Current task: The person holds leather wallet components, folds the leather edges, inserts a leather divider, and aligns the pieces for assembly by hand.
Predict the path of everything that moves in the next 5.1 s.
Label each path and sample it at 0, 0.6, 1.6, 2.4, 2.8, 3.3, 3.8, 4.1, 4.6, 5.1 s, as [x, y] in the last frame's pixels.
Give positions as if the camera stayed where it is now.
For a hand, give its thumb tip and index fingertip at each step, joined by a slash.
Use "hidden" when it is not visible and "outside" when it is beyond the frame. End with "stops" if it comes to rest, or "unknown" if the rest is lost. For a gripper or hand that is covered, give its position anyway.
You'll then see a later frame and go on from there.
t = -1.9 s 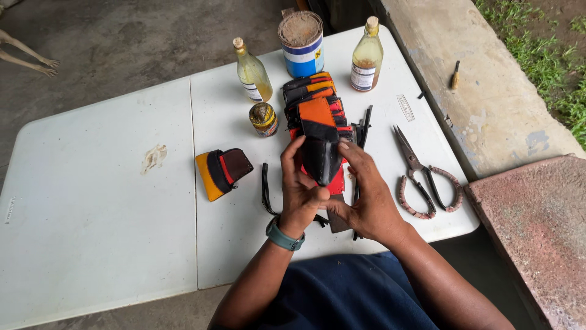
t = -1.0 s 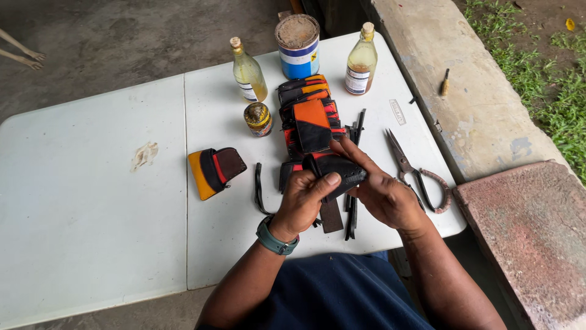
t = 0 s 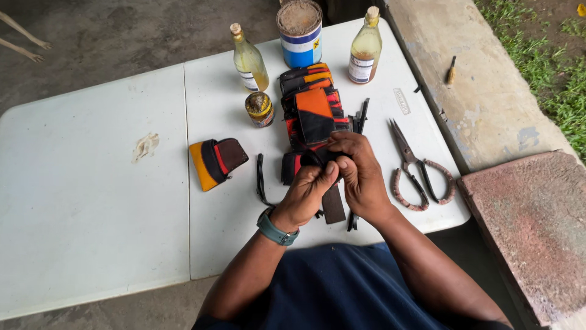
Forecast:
red and black leather pouch: [322, 159] [325, 162] [327, 199] [324, 182] [328, 180] [338, 172] [336, 170] [329, 171] [337, 162] [333, 168]
left hand: [334, 169]/[336, 190] [339, 192]/[336, 197] [292, 213]/[341, 163] [293, 182]/[329, 160] [303, 187]/[328, 156] [323, 195]/[338, 172] [335, 200]/[340, 158] [330, 199]/[333, 171] [329, 191]/[338, 165] [327, 195]/[333, 177]
right hand: [339, 163]/[332, 151] [338, 177]/[353, 136] [383, 167]/[338, 152] [364, 166]/[338, 158] [362, 167]/[337, 158] [364, 161]/[350, 143] [363, 167]/[341, 149] [355, 167]/[334, 149] [358, 169]/[334, 146] [368, 166]/[333, 151]

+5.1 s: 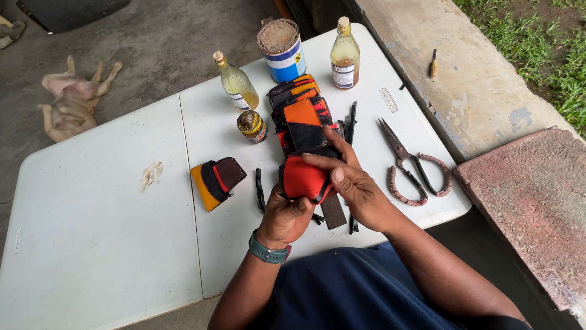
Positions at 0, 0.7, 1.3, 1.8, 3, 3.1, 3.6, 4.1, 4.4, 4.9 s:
red and black leather pouch: [308, 176] [309, 172] [311, 175] [314, 171] [304, 178] [304, 183] [309, 186] [296, 165] [281, 186] [297, 201]
left hand: [307, 203]/[311, 183] [314, 185]/[317, 165] [303, 171]/[327, 159] [280, 170]/[321, 158] [317, 188]/[305, 179] [315, 192]/[303, 184] [321, 190]/[319, 176] [301, 189]/[283, 184] [236, 202]/[278, 166] [274, 220]/[313, 184]
right hand: [336, 170]/[306, 159] [328, 172]/[305, 157] [317, 172]/[311, 149] [312, 196]/[313, 154] [322, 198]/[303, 166] [327, 183]/[297, 167] [325, 181]/[305, 162] [321, 170]/[317, 152] [319, 188]/[308, 163] [338, 168]/[308, 164]

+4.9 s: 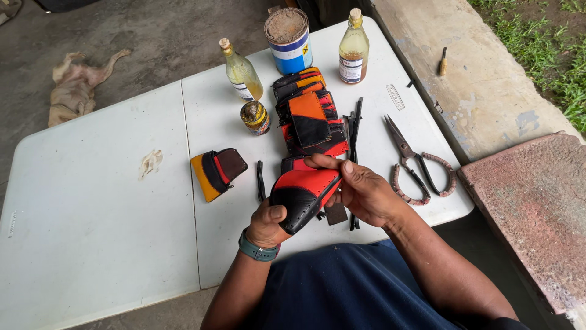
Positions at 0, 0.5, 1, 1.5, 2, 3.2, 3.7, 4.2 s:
red and black leather pouch: [303, 195] [312, 190] [307, 183] [313, 173] [314, 173] [312, 164] [293, 163] [304, 187]
left hand: [281, 214]/[320, 179] [313, 235]/[320, 171] [307, 215]/[316, 186] [317, 215]/[319, 185] [318, 205]/[323, 183] [333, 186]/[339, 173] [308, 200]/[313, 187] [302, 218]/[307, 207]
right hand: [347, 163]/[315, 158] [339, 162]/[319, 148] [330, 168]/[309, 156] [328, 178]/[314, 150] [339, 170]/[319, 146] [343, 163]/[324, 143] [377, 156]/[319, 139] [324, 174]/[306, 155]

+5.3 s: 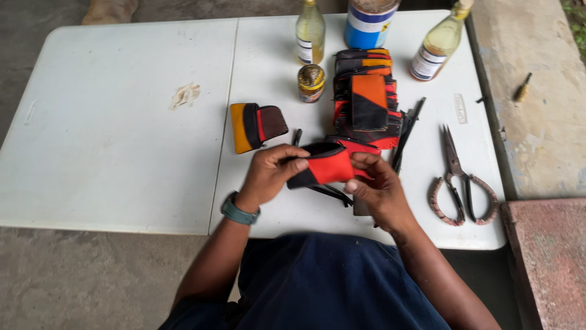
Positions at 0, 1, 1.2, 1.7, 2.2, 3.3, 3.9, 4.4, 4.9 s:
red and black leather pouch: [320, 166] [319, 163] [316, 168] [325, 167] [259, 119] [269, 119] stops
nested yellow, black and brown pouches: [257, 126] [253, 121] [253, 125] [286, 151] [228, 122] [243, 134] stops
orange and black leather pouch: [369, 102] [369, 102] [369, 102] [369, 102] [369, 102] [378, 148] [396, 158] [365, 158] [373, 117]
left hand: [306, 163]/[308, 157] [261, 122]/[227, 100] [254, 126]/[219, 96] [295, 174]/[269, 120] [253, 128]/[214, 109] [368, 148]/[364, 131] [382, 179]/[382, 176] [379, 144]/[377, 140] [396, 154]/[372, 98]
right hand: [352, 181]/[355, 158] [318, 164]/[317, 149] [318, 165]/[328, 142] [322, 166]/[331, 139] [349, 131]/[388, 96] [402, 149]/[399, 116] [425, 134]/[427, 123] [421, 160]/[405, 130] [417, 136]/[415, 130]

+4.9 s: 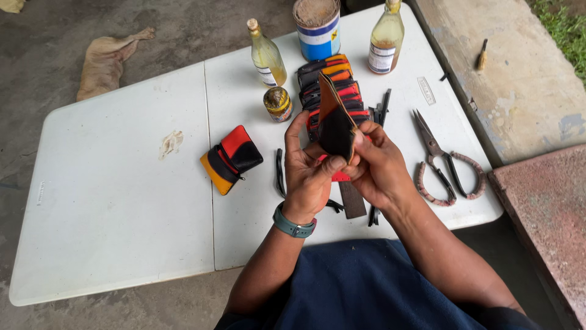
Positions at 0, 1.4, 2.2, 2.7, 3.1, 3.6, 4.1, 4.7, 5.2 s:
orange and black leather pouch: [335, 121] [334, 171] [328, 174] [329, 174] [332, 175] [331, 176] [335, 181] [333, 191] [335, 195]
left hand: [341, 161]/[310, 114] [333, 188]/[333, 129] [330, 190]/[326, 146] [332, 179]/[323, 147] [335, 179]/[324, 150] [334, 174]/[327, 144] [323, 161]/[329, 139] [326, 167]/[332, 156] [332, 164]/[334, 163]
right hand: [360, 139]/[359, 132] [349, 185]/[354, 159] [343, 187]/[349, 154] [347, 170]/[352, 153] [344, 171]/[352, 156] [344, 160]/[342, 150] [345, 161]/[348, 156] [340, 168]/[336, 157] [337, 169]/[338, 162]

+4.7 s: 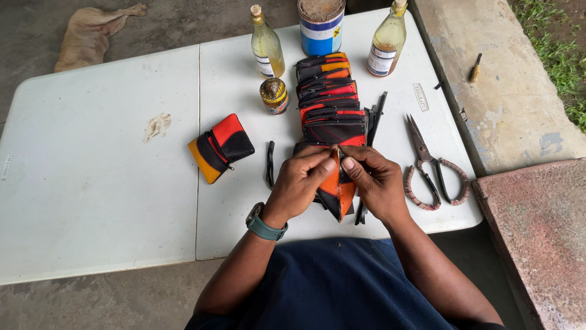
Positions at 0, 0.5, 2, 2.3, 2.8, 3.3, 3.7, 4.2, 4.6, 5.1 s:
orange and black leather pouch: [337, 185] [338, 190] [341, 171] [340, 170] [342, 166] [334, 149] [340, 157] [329, 164] [329, 172] [323, 177]
left hand: [333, 161]/[338, 151] [337, 159]/[338, 158] [337, 174]/[330, 170] [339, 178]/[336, 149] [337, 188]/[335, 149] [331, 148]/[326, 114] [338, 155]/[342, 137] [336, 167]/[333, 157] [336, 176]/[331, 162] [330, 177]/[330, 162]
right hand: [345, 163]/[341, 152] [342, 164]/[344, 158] [346, 174]/[346, 145] [346, 173]/[346, 147] [344, 167]/[349, 144] [356, 179]/[368, 129] [351, 172]/[352, 146] [343, 182]/[340, 153] [354, 176]/[344, 160] [353, 181]/[357, 159]

